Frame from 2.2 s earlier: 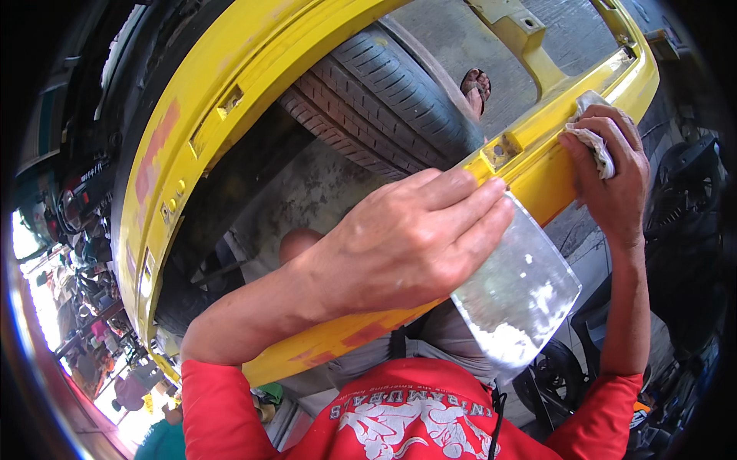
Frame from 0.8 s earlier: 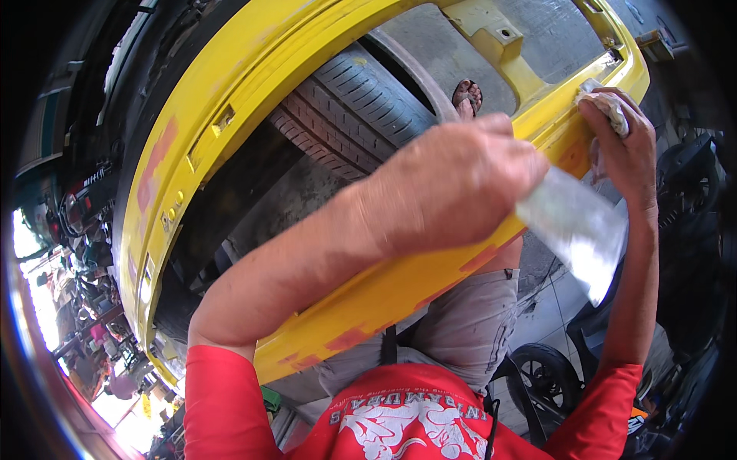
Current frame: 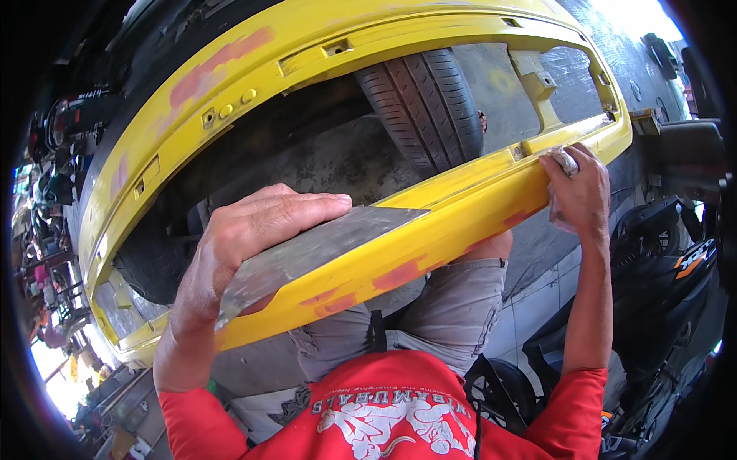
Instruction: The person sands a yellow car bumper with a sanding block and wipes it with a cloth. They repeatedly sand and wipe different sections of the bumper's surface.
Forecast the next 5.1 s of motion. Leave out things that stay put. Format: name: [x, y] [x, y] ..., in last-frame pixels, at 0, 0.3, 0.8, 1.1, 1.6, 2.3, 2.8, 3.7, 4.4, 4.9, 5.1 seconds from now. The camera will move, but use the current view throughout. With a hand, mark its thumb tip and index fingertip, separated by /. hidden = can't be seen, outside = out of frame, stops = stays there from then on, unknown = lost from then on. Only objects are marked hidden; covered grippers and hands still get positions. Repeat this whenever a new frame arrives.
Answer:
square gray metal plate: [302, 247] [285, 261] [430, 289] [506, 235] [524, 225] [558, 135] [391, 117] [164, 314] [213, 322] [222, 314] [225, 318]
stained white cloth: [563, 178] [584, 170] [598, 172] [590, 181] [585, 180] [629, 214] [501, 184] [486, 194] [338, 265] [560, 159] [459, 199]
left hand: [325, 246]/[346, 203] [301, 261]/[313, 212] [393, 278]/[440, 231] [480, 214]/[519, 195] [504, 197]/[536, 185] [544, 149]/[566, 134] [370, 151]/[385, 119] [183, 324]/[187, 291] [232, 337]/[238, 300] [241, 329]/[248, 298] [249, 335]/[255, 301]
right hand: [543, 157]/[557, 150] [568, 145]/[577, 143] [580, 142]/[589, 139] [567, 178]/[581, 145] [564, 178]/[581, 145] [614, 204]/[622, 187] [476, 202]/[484, 183] [428, 221]/[426, 199] [319, 285]/[303, 263] [543, 150]/[553, 145] [442, 197]/[457, 192]

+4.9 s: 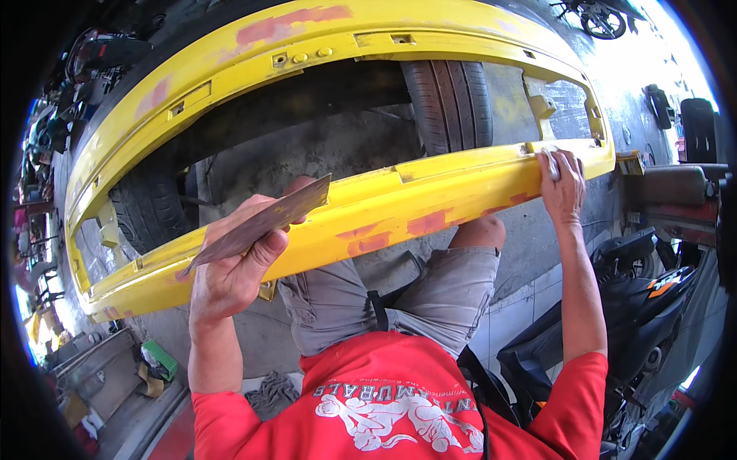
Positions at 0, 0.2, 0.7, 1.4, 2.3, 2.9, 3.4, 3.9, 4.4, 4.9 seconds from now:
square gray metal plate: [265, 223] [272, 223] [285, 223] [438, 240] [475, 217] [538, 194] [525, 200] [568, 146] [397, 114] [437, 188]
stained white cloth: [554, 164] [477, 177] [443, 192] [563, 177] [473, 253] [456, 259] [465, 268] [462, 245] [476, 251] [481, 256]
left hand: [287, 238]/[295, 214] [300, 240]/[307, 213] [310, 240]/[317, 213] [407, 223]/[451, 192] [456, 192]/[484, 175] [517, 176]/[546, 161] [506, 182]/[540, 164] [563, 153]/[569, 145] [411, 147]/[405, 135] [457, 228]/[448, 208]
right hand: [541, 155]/[549, 154] [463, 172]/[475, 172] [422, 203]/[424, 182] [560, 177]/[561, 169] [489, 231]/[471, 216] [481, 234]/[468, 221] [481, 231]/[462, 217] [482, 226]/[466, 218] [494, 230]/[480, 228] [466, 239]/[458, 218]

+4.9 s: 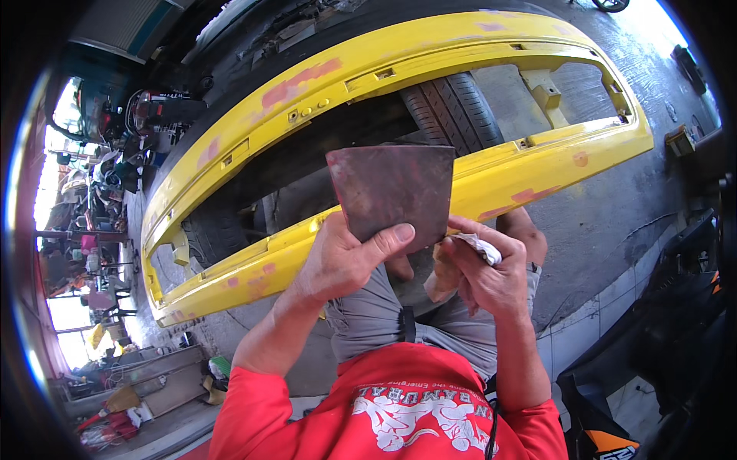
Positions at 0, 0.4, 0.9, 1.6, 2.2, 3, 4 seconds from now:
square gray metal plate: [391, 195] [356, 182] [379, 158] [370, 163] [422, 140] [521, 109] [214, 232]
stained white cloth: [466, 258] [457, 270] hidden hidden hidden hidden [464, 195]
left hand: [409, 226]/[414, 212] [375, 208]/[382, 193] [389, 177]/[389, 177] [384, 183]/[386, 188] [440, 165]/[434, 170] [531, 127]/[513, 149] [212, 250]/[245, 233]
right hand: [446, 241]/[440, 223] [444, 254]/[443, 253] [411, 255]/[427, 252] [425, 320]/[420, 297] [416, 267]/[415, 258] [404, 252]/[410, 242] [450, 203]/[443, 178]

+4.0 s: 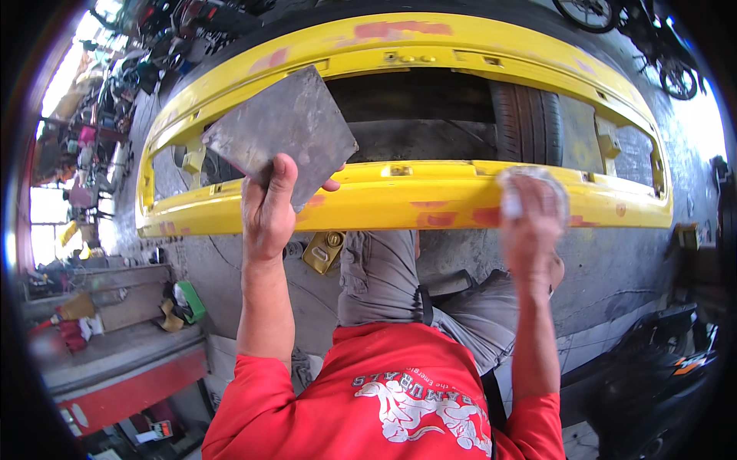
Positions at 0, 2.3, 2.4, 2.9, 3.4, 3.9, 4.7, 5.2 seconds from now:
square gray metal plate: [284, 135] [217, 241] [213, 244] [196, 246] [193, 260] [196, 250] [186, 254] [186, 254]
stained white cloth: [532, 198] [381, 203] [391, 204] [320, 204] [343, 199] [341, 196] [299, 198] [320, 194]
left hand: [281, 154]/[317, 150] [222, 264]/[250, 205] [207, 267]/[233, 208] [191, 261]/[204, 215] [188, 270]/[210, 247] [192, 262]/[197, 233] [187, 256]/[193, 239] [187, 260]/[186, 234]
right hand: [516, 200]/[521, 176] [373, 227]/[353, 191] [377, 232]/[352, 194] [305, 221]/[286, 191] [340, 219]/[313, 186] [338, 220]/[314, 191] [293, 217]/[265, 198] [326, 198]/[309, 183]

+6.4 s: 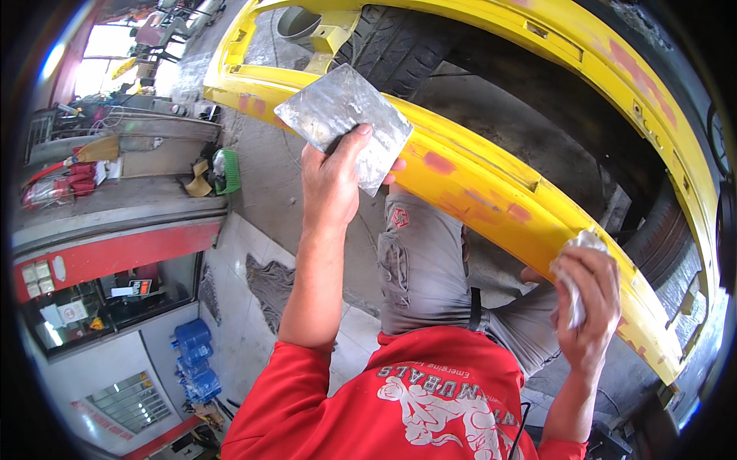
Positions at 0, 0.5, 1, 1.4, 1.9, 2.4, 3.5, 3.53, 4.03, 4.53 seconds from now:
square gray metal plate: [344, 124] [350, 141] [409, 160] [438, 164] [384, 141] [379, 139] [464, 170] [463, 169] [472, 159] [380, 138]
stained white cloth: [578, 274] [485, 288] hidden hidden hidden hidden hidden hidden hidden [502, 329]
left hand: [364, 128]/[372, 118] [370, 140]/[373, 134] [443, 177]/[441, 165] [466, 179]/[466, 171] [407, 156]/[409, 140] [412, 151]/[413, 134] [484, 197]/[488, 178] [482, 194]/[485, 175] [491, 185]/[493, 164] [394, 155]/[403, 138]
right hand: [554, 288]/[564, 264] [475, 312]/[463, 298] [508, 254]/[501, 237] [507, 254]/[501, 238] [506, 252]/[501, 235] [506, 252]/[501, 236] [504, 253]/[500, 236] [504, 253]/[500, 236] [499, 250]/[495, 234] [487, 349]/[482, 323]

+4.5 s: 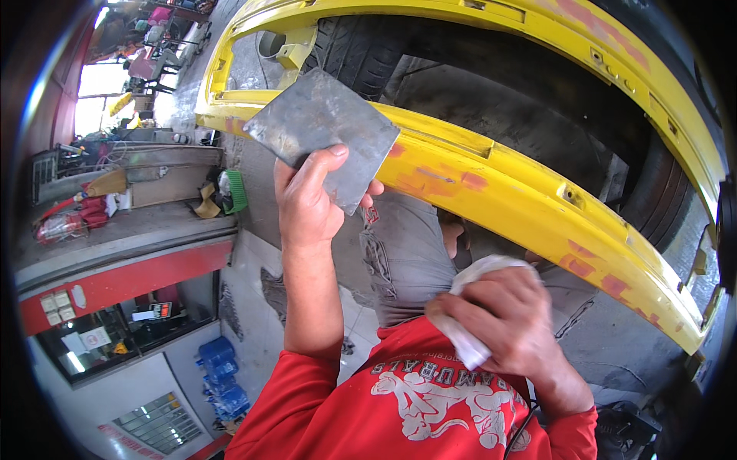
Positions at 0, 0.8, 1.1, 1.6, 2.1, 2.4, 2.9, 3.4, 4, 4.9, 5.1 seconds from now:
square gray metal plate: [324, 136] [252, 188] [255, 187] [251, 179] [267, 165] [264, 169] [264, 164] [265, 176] [296, 146] [352, 153] [377, 160]
stained white cloth: [481, 305] [378, 146] [475, 181] [381, 144] [415, 148] [462, 161] [421, 145] [471, 158] [473, 272] [487, 299] [499, 299]
left hand: [336, 148]/[348, 131] [258, 195]/[262, 177] [261, 194]/[264, 177] [245, 181]/[262, 164] [265, 171]/[276, 150] [267, 174]/[275, 153] [260, 179]/[272, 146] [269, 189]/[277, 163] [308, 154]/[320, 138] [378, 159]/[376, 152] [393, 165]/[388, 153]
right hand: [469, 327]/[456, 299] [350, 168]/[342, 131] [451, 203]/[444, 156] [362, 160]/[350, 127] [392, 154]/[387, 139] [435, 159]/[435, 148] [379, 153]/[373, 133] [467, 163]/[460, 152] [440, 291]/[444, 267] [465, 324]/[459, 297] [472, 324]/[473, 296]

